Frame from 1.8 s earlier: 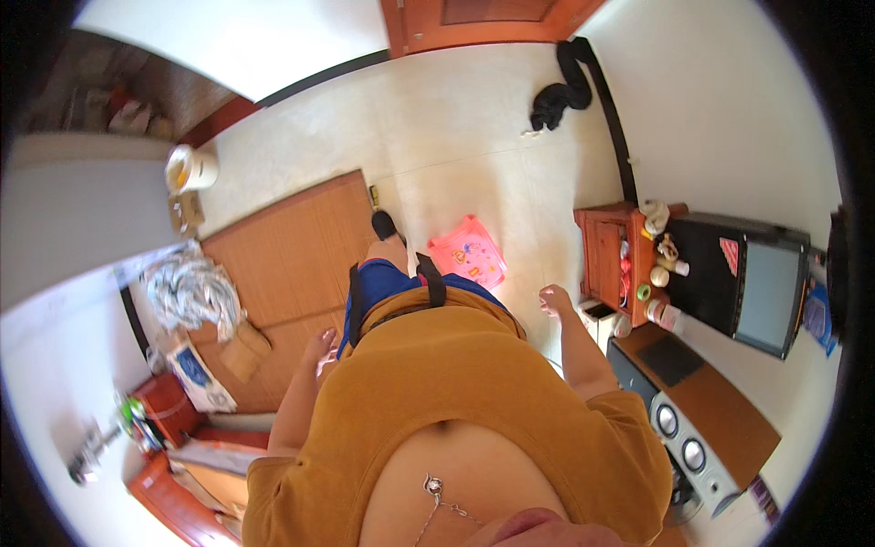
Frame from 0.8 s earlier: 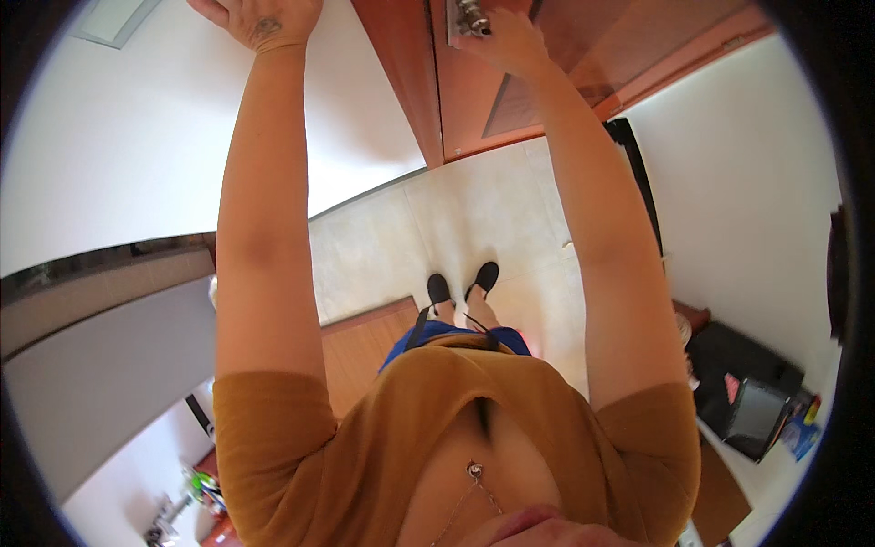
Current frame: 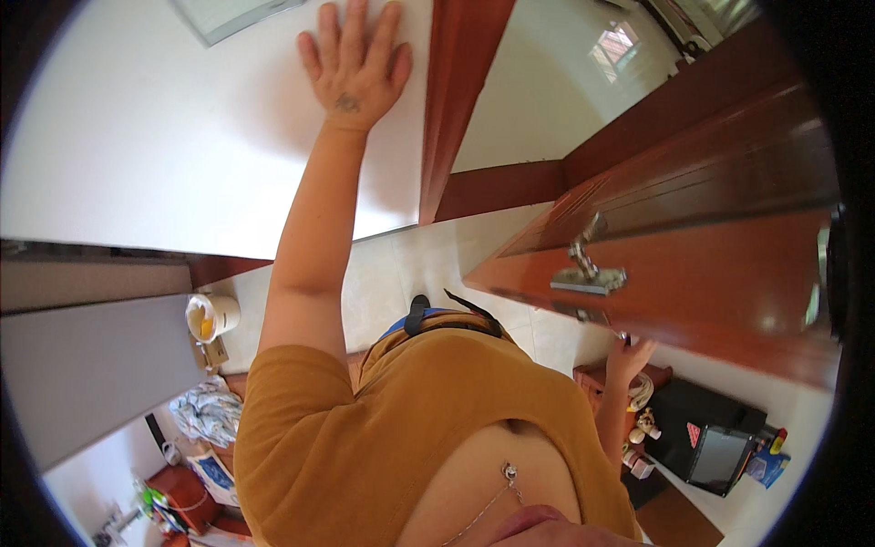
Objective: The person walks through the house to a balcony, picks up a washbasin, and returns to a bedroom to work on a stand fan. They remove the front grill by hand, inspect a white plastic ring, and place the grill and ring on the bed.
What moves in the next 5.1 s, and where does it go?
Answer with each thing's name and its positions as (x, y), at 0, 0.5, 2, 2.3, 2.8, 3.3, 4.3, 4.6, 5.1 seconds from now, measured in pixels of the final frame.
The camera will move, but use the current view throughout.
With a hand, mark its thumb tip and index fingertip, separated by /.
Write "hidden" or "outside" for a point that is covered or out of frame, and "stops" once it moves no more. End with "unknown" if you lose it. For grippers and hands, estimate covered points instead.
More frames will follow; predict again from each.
reddish-brown wooden door: (684, 253) (670, 316) (670, 316) hidden hidden hidden hidden hidden hidden
left hand: (408, 44)/(392, 10) (520, 164)/(539, 146) (508, 44)/(503, 47) (450, 23)/(443, 28) outside/(446, 2) outside outside outside outside
right hand: (621, 329)/(635, 321) (590, 396)/(590, 388) (617, 171)/(611, 177) (609, 79)/(608, 83) outside (583, 6)/(582, 6) outside outside outside

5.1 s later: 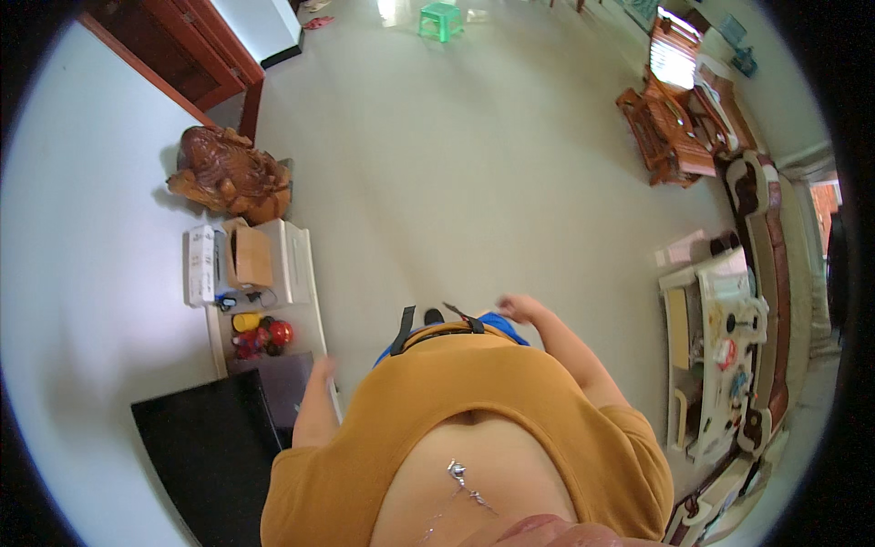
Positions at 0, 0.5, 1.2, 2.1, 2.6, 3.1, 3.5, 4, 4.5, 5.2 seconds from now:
left hand: (338, 361)/(336, 362) (354, 169)/(354, 166) (316, 58)/(314, 63) (329, 1)/(327, 5) outside outside outside outside outside outside
right hand: (500, 312)/(500, 305) (544, 210)/(546, 214) (436, 55)/(440, 58) outside outside outside outside outside outside outside

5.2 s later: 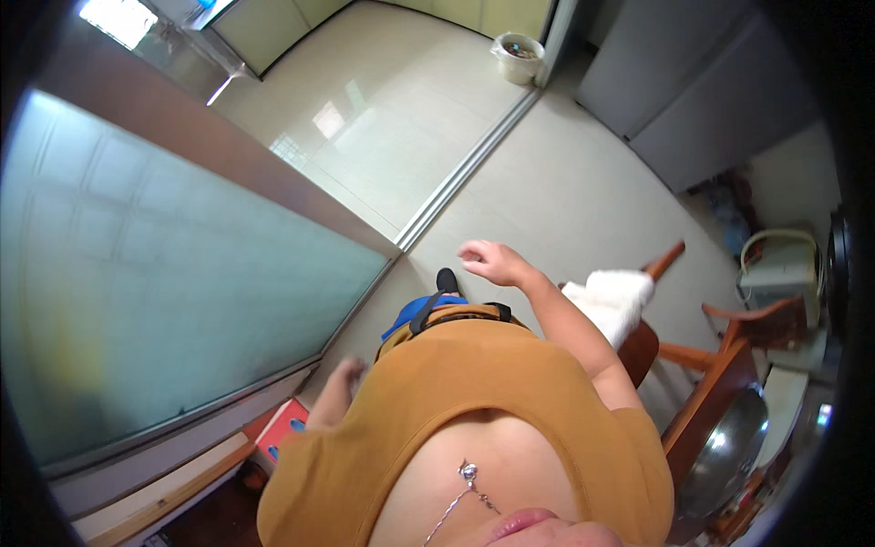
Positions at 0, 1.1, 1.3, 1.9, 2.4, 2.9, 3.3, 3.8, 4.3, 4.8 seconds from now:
stainless steel door with barred window: (175, 57) (175, 57) (175, 57) (175, 57) (175, 57) (175, 57) (158, 80) (153, 90) (155, 92) (158, 73)
left hand: (360, 350)/(358, 349) (329, 187)/(330, 193) (288, 113)/(286, 118) (249, 111)/(249, 116) (212, 112)/(212, 116) (208, 102)/(209, 107) (207, 86)/(209, 91) (195, 84)/(195, 90) stops
right hand: (471, 266)/(469, 255) (417, 39)/(416, 40) (391, 54)/(393, 57) (314, 18)/(318, 19) (204, 35)/(204, 38) (169, 26)/(171, 27) (168, 29)/(171, 26) (175, 33)/(178, 34) (174, 35)/(177, 40) (170, 44)/(177, 50)

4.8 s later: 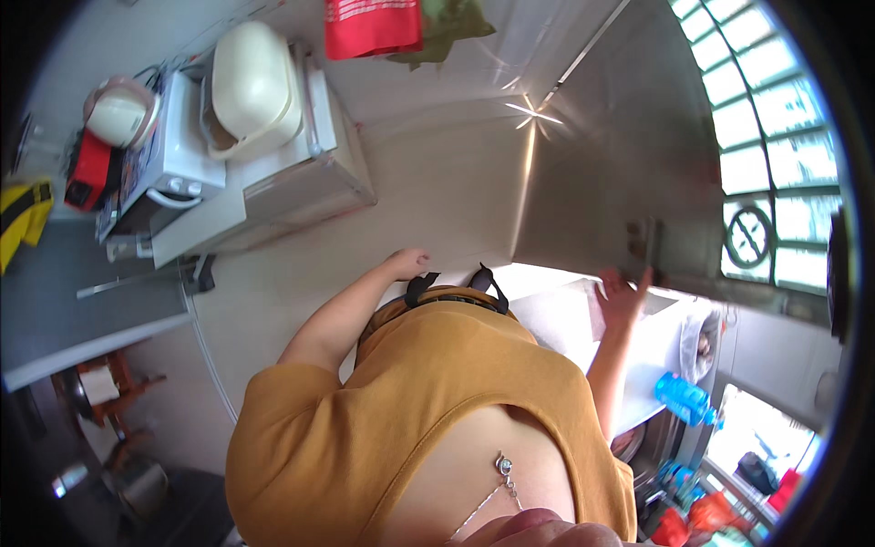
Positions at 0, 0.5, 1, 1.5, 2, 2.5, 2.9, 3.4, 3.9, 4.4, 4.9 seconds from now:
stainless steel door with barred window: (649, 171) (459, 51) (445, 26) (459, 3) (459, 3) (459, 3) (459, 3) hidden hidden hidden hidden
left hand: (426, 269)/(426, 258) (478, 202)/(476, 180) (369, 156)/(367, 146) (411, 166)/(405, 164) (627, 74)/(624, 76) (641, 63)/(637, 64) (622, 38)/(618, 40) outside outside outside outside
right hand: (648, 267)/(619, 264) (570, 277)/(555, 276) (608, 234)/(602, 237) (635, 172)/(631, 175) (689, 169)/(686, 171) (708, 152)/(706, 154) (686, 54)/(685, 54) (697, 66)/(696, 68) outside outside outside

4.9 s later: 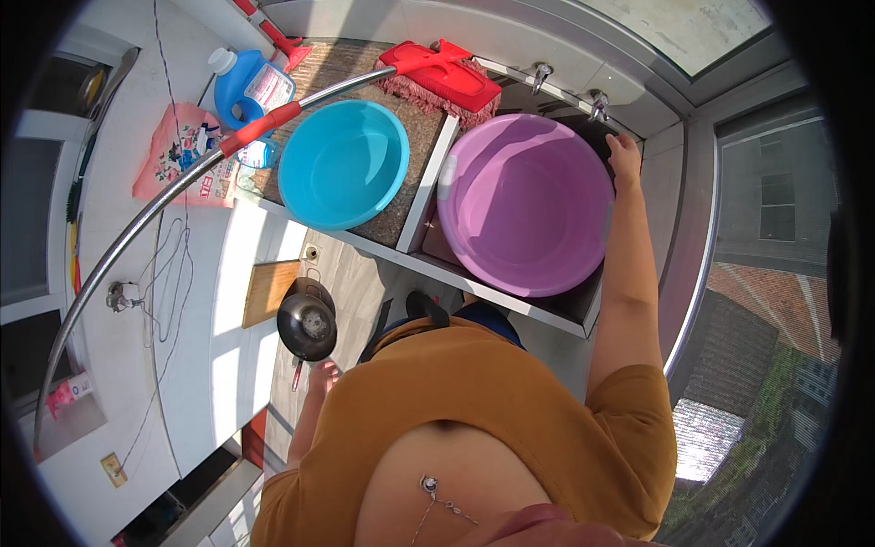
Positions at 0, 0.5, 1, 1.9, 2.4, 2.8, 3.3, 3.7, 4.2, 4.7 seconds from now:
purple plastic washbasin: (525, 205) (522, 205) (528, 204) (584, 225) (520, 234) (524, 195) (520, 202) (510, 197) (512, 180) (496, 162)
left hand: (337, 364)/(337, 358) (382, 359)/(381, 354) (374, 352)/(375, 348) (354, 328)/(356, 322) (423, 267)/(428, 259) (425, 280)/(427, 273) (425, 302)/(429, 294) (423, 294)/(425, 274) (484, 198)/(501, 165) (480, 176)/(493, 157)
right hand: (606, 136)/(614, 136) (586, 146)/(597, 148) (592, 251)/(590, 252) (764, 304)/(758, 282) (665, 204)/(659, 202) (616, 206)/(616, 203) (604, 182)/(608, 185) (586, 129)/(589, 137) (491, 236)/(489, 229) (463, 236)/(463, 233)

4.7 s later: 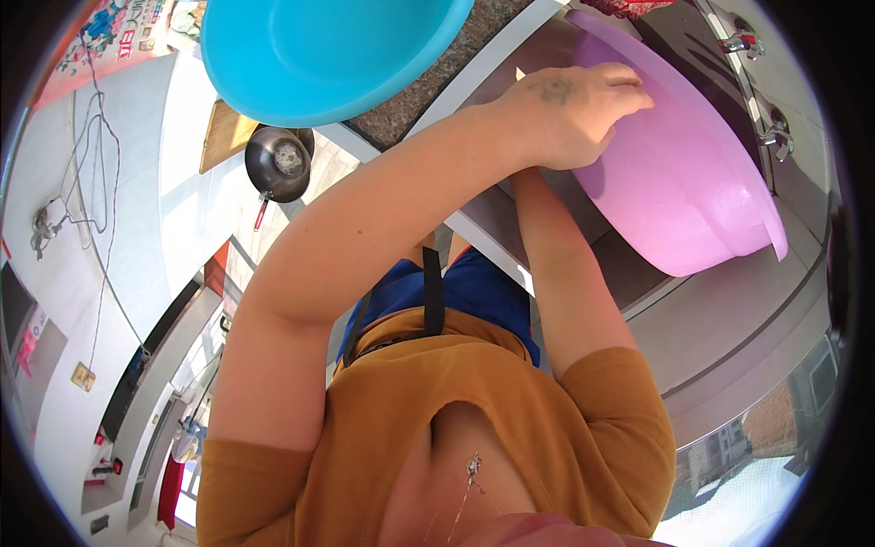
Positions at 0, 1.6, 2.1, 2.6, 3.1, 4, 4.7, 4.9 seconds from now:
purple plastic washbasin: (677, 164) (749, 329) (706, 414) (610, 258) (571, 225) stops
right hand: (501, 125)/(503, 120) (428, 316)/(428, 309) (447, 319)/(446, 309) (446, 317)/(443, 309) (357, 349)/(357, 344) (771, 146)/(777, 165) (456, 107)/(456, 77) (255, 233)/(245, 223)

